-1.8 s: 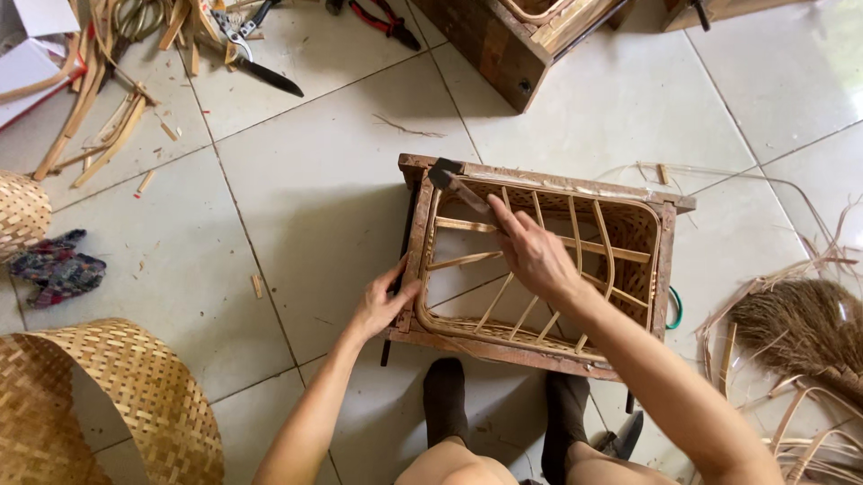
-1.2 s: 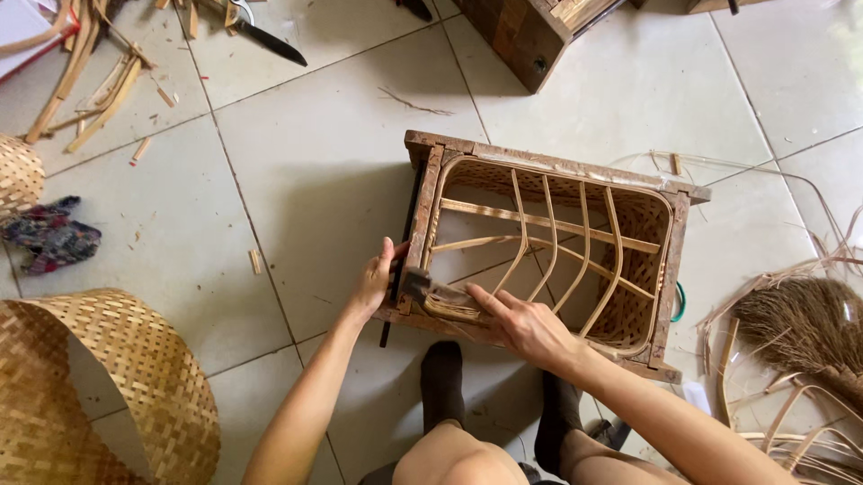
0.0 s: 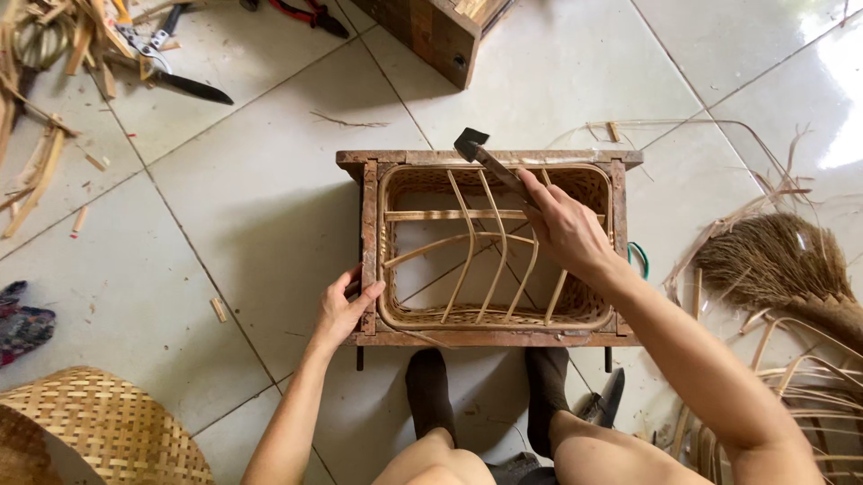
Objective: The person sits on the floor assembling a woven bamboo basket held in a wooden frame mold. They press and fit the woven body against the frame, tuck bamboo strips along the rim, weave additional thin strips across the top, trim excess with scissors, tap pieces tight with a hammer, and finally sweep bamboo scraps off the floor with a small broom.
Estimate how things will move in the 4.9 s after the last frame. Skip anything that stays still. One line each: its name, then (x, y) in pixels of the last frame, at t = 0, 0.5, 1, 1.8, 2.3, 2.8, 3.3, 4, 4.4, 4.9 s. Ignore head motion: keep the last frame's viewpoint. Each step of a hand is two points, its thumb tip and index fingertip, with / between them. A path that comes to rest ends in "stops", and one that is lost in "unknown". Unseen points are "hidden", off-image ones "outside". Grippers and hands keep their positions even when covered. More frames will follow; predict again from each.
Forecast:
wooden mold with woven basket: (494, 248) (487, 252) (480, 254) (479, 257) (495, 255) (490, 265) (507, 268) (486, 264) (489, 259) (489, 257)
claw hammer with wooden handle: (502, 172) (591, 188) (666, 264) (603, 381) (564, 359) (694, 253) (658, 267) (657, 228) stops
left hand: (379, 286)/(363, 265) (376, 288)/(362, 269) (373, 293)/(361, 276) (371, 293)/(361, 281) (414, 243)/(384, 191) (461, 180)/(474, 166) (481, 230)/(486, 194) (463, 187)/(466, 177) (434, 185)/(440, 177) (430, 186)/(438, 176)
right hand: (527, 210)/(524, 167) (604, 227)/(609, 186) (661, 302)/(675, 268) (617, 412)/(615, 373) (572, 379)/(568, 339) (677, 285)/(701, 265) (644, 274)/(664, 256) (533, 195)/(543, 191) (535, 196)/(545, 204) (535, 196)/(543, 204)

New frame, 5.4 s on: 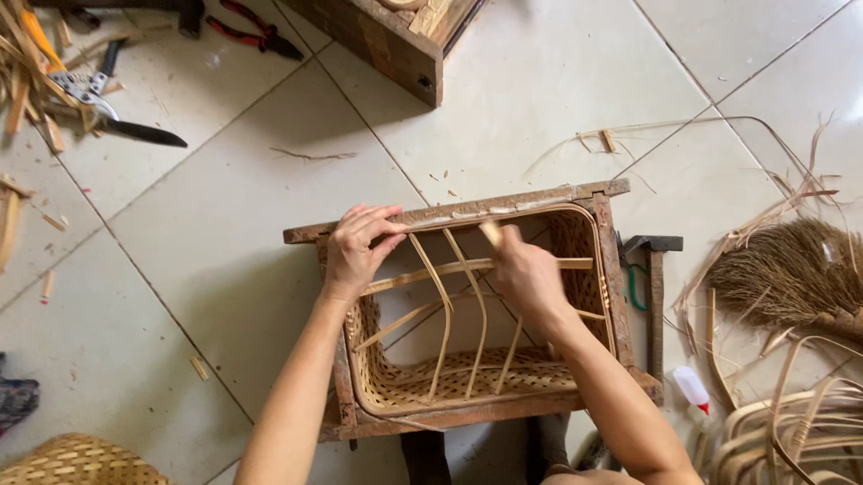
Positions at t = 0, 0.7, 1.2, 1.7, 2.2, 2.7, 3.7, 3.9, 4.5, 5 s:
green-handled scissors: (631, 279) (631, 279) (631, 279) (631, 279) (623, 275) (624, 274) (549, 252) (515, 232) (489, 228) (476, 230)
bunch of short bamboo strips: (496, 307) (466, 322) (716, 322) (647, 396) (643, 439) stops
left hand: (402, 236)/(401, 230) (401, 229)/(394, 220) (433, 230)/(424, 230) (423, 230)/(429, 224) (420, 239)/(422, 236) (431, 259)/(435, 244) (425, 269)/(442, 245) (422, 268)/(442, 244) (420, 270)/(440, 244) (425, 275)/(440, 250)
right hand: (498, 245)/(505, 247) (435, 271)/(442, 253) (711, 233)/(716, 226) (621, 348)/(626, 331) (627, 277)/(637, 261) (630, 297)/(644, 283) (547, 273)/(563, 243) (518, 250)/(527, 211) (492, 239)/(502, 208) (479, 248)/(484, 212)

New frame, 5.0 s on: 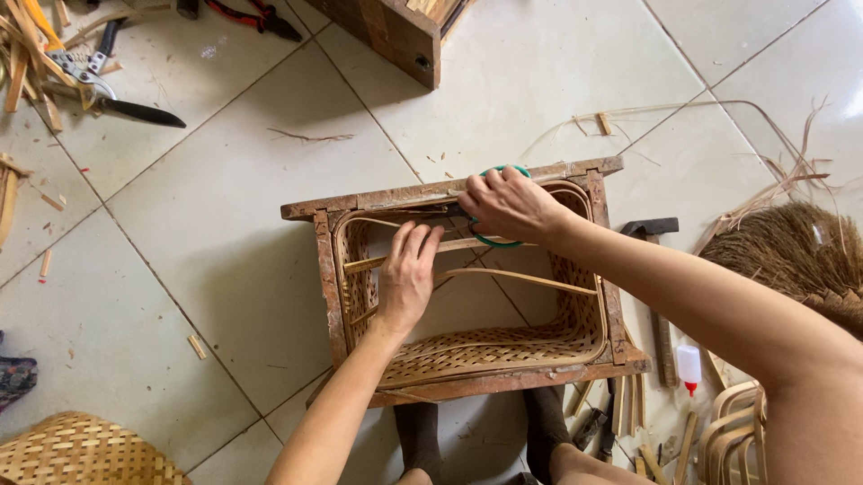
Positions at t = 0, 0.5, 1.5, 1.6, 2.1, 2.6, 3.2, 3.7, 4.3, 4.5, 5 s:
green-handled scissors: (472, 210) (487, 209) (452, 213) (450, 213) (440, 215) (445, 213) (431, 218) (427, 221) (417, 222) (421, 220) (459, 188)
left hand: (422, 254)/(436, 229) (422, 257)/(435, 234) (420, 260)/(428, 245) (419, 260)/(428, 245) (421, 265)/(427, 248) (422, 261)/(428, 247) (428, 268)/(432, 247) (430, 268)/(431, 250) (427, 266)/(430, 251) (427, 268)/(429, 253) (424, 244)/(431, 235)
right hand: (475, 226)/(480, 191) (490, 227)/(499, 182) (458, 200)/(474, 194) (457, 199)/(467, 188) (443, 202)/(454, 197) (447, 224)/(451, 185) (438, 214)/(438, 186) (427, 202)/(436, 190) (417, 205)/(435, 198) (424, 207)/(428, 191) (458, 205)/(475, 175)

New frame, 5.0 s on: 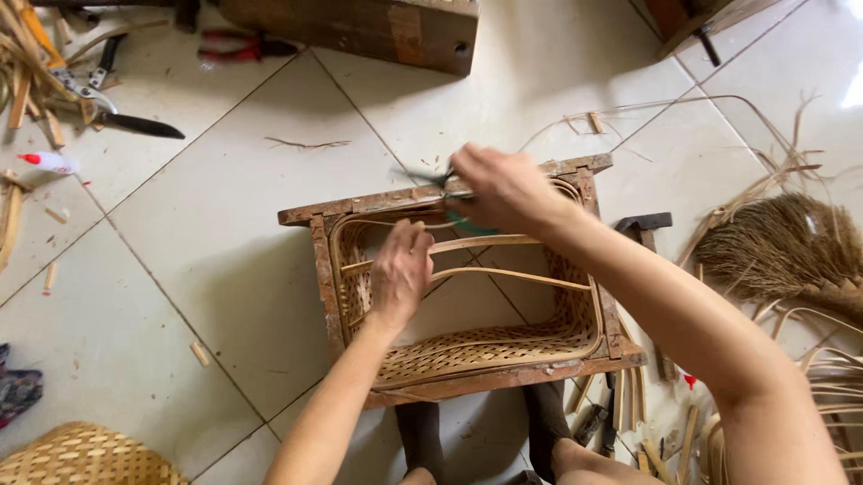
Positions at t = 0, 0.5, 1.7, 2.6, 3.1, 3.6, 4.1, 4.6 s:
wooden mold with woven basket: (465, 283) (458, 288) (451, 293) stops
green-handled scissors: (452, 189) (682, 224) (682, 239) stops
short bamboo strip: hidden hidden (581, 294) (557, 285) (552, 285) stops
left hand: (420, 245)/(426, 236) (431, 221)/(428, 216) (513, 402)/(517, 370) (476, 211)/(485, 201) (481, 206)/(486, 200) (469, 286)/(470, 271) (476, 407)/(474, 378) (479, 402)/(474, 378)
right hand: (451, 205)/(467, 175) (672, 228)/(694, 216) (566, 212)/(558, 205) (532, 218)/(536, 221) (526, 221)/(525, 222) (648, 246)/(645, 248) (617, 304)/(628, 301) (559, 221)/(546, 213)

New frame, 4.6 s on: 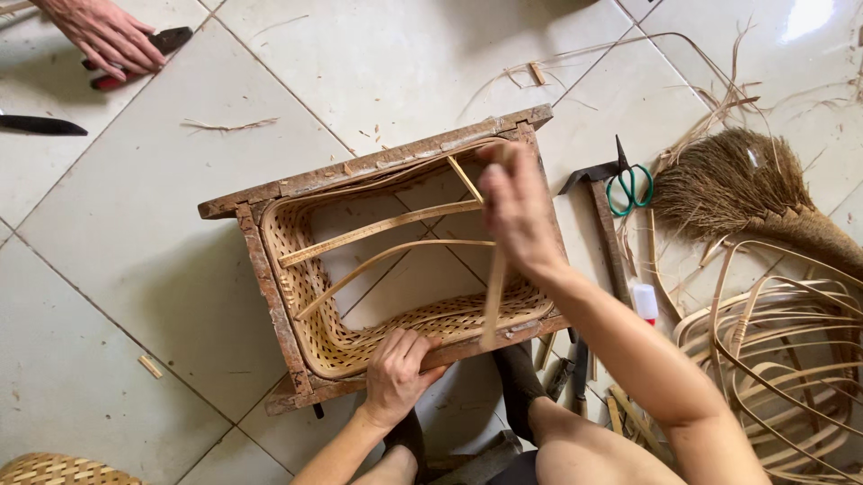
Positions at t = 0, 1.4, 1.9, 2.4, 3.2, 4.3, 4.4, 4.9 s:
short bamboo strip: (499, 263) (448, 254) stops
short bamboo strip: hidden hidden hidden (437, 269) (428, 263) (416, 256) stops
left hand: (441, 366)/(432, 342) (388, 178)/(390, 171) (413, 378)/(399, 348) (406, 372)/(399, 349) (363, 180)/(362, 172) (319, 198)/(314, 194) (320, 198)/(314, 193) (326, 188)/(322, 183)
right hand: (496, 170)/(483, 164) (493, 204)/(487, 175) (594, 240)/(598, 233) (425, 173)/(418, 174) (397, 201)/(401, 194) (557, 261)/(557, 249) (556, 259)/(557, 250) (453, 138)/(428, 147)

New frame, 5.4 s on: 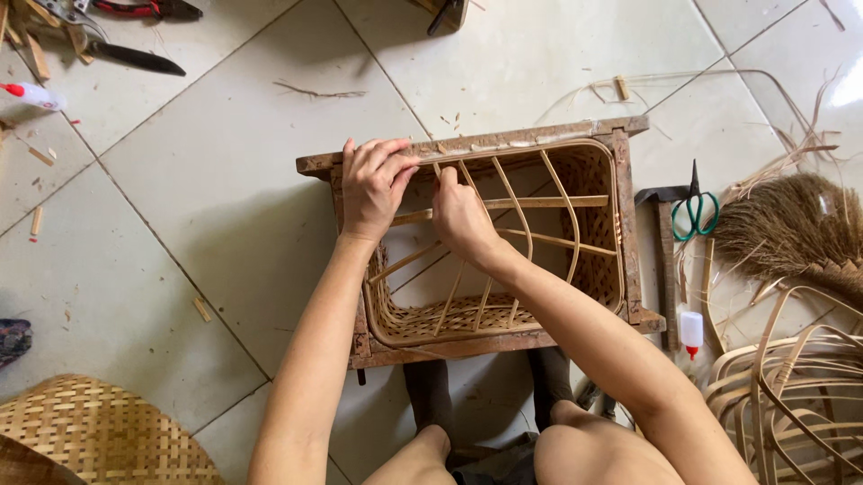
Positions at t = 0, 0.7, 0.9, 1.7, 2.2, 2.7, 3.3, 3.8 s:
wooden mold with woven basket: (488, 242) (480, 254) (471, 252) (488, 236) (489, 238) (484, 245) (478, 251) (487, 227)
claw hammer with wooden handle: (667, 259) (667, 259) (674, 248) (460, 170) (499, 167) (646, 177) (673, 353) (726, 333)
short bamboo strip: (458, 263) (464, 245) stops
left hand: (414, 168)/(413, 160) (378, 202)/(376, 175) (356, 284)/(331, 250) (375, 299)/(351, 262) (375, 299)/(351, 259) (369, 306)/(349, 269) (438, 286)/(413, 238) (614, 316)/(630, 287)
right hand: (437, 189)/(444, 188) (593, 210)/(586, 182) (654, 247)/(685, 226) (497, 210)/(488, 164) (531, 208)/(526, 161) (652, 218)/(668, 178) (673, 392)/(692, 357) (704, 346)/(716, 332)

